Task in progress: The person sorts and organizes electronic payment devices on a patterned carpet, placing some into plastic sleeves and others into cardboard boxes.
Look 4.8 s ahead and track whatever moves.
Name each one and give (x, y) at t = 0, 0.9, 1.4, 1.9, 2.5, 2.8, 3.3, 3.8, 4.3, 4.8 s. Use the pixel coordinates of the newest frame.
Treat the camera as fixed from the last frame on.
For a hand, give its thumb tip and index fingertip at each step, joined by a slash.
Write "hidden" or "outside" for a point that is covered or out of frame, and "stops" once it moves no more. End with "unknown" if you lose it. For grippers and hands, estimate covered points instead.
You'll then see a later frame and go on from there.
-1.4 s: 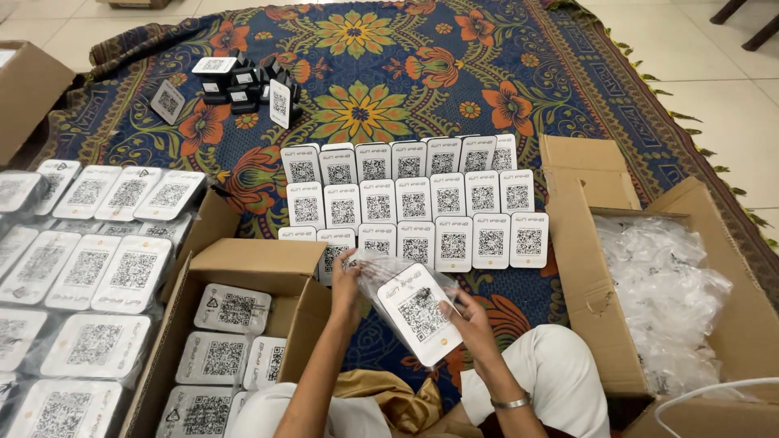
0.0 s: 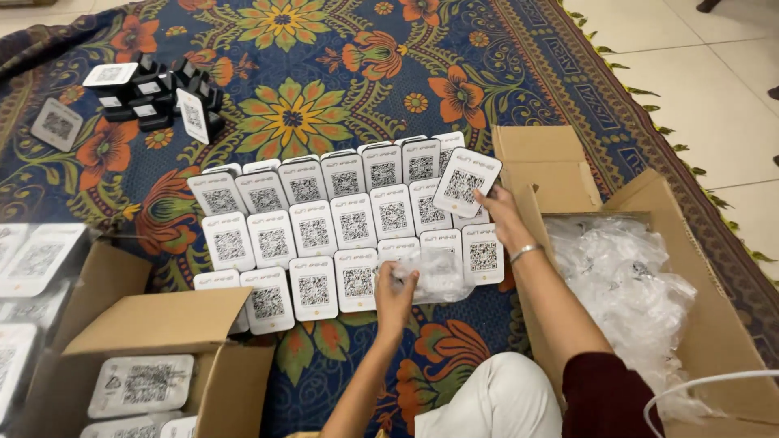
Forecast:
white QR payment device: (465, 183) (453, 158) (472, 148) stops
clear plastic sleeve: (433, 277) (445, 283) (419, 266) (430, 297) (588, 289) (600, 281) hidden hidden hidden hidden
left hand: (418, 274)/(402, 271) (425, 280)/(416, 279) (404, 266)/(386, 246) (405, 297)/(432, 297) (557, 277)/(555, 261) (583, 299)/(596, 273) (562, 317)/(559, 293) (591, 297)/(586, 292) (296, 321)/(291, 295) (203, 384)/(186, 376)
right hand: (472, 193)/(473, 183) (461, 163)/(458, 154) (455, 249)/(459, 212) (443, 292)/(432, 279) (603, 302)/(603, 269) (599, 283)/(610, 255) (559, 317)/(572, 291) (640, 309)/(642, 289) (315, 360)/(304, 329) (186, 411)/(168, 386)

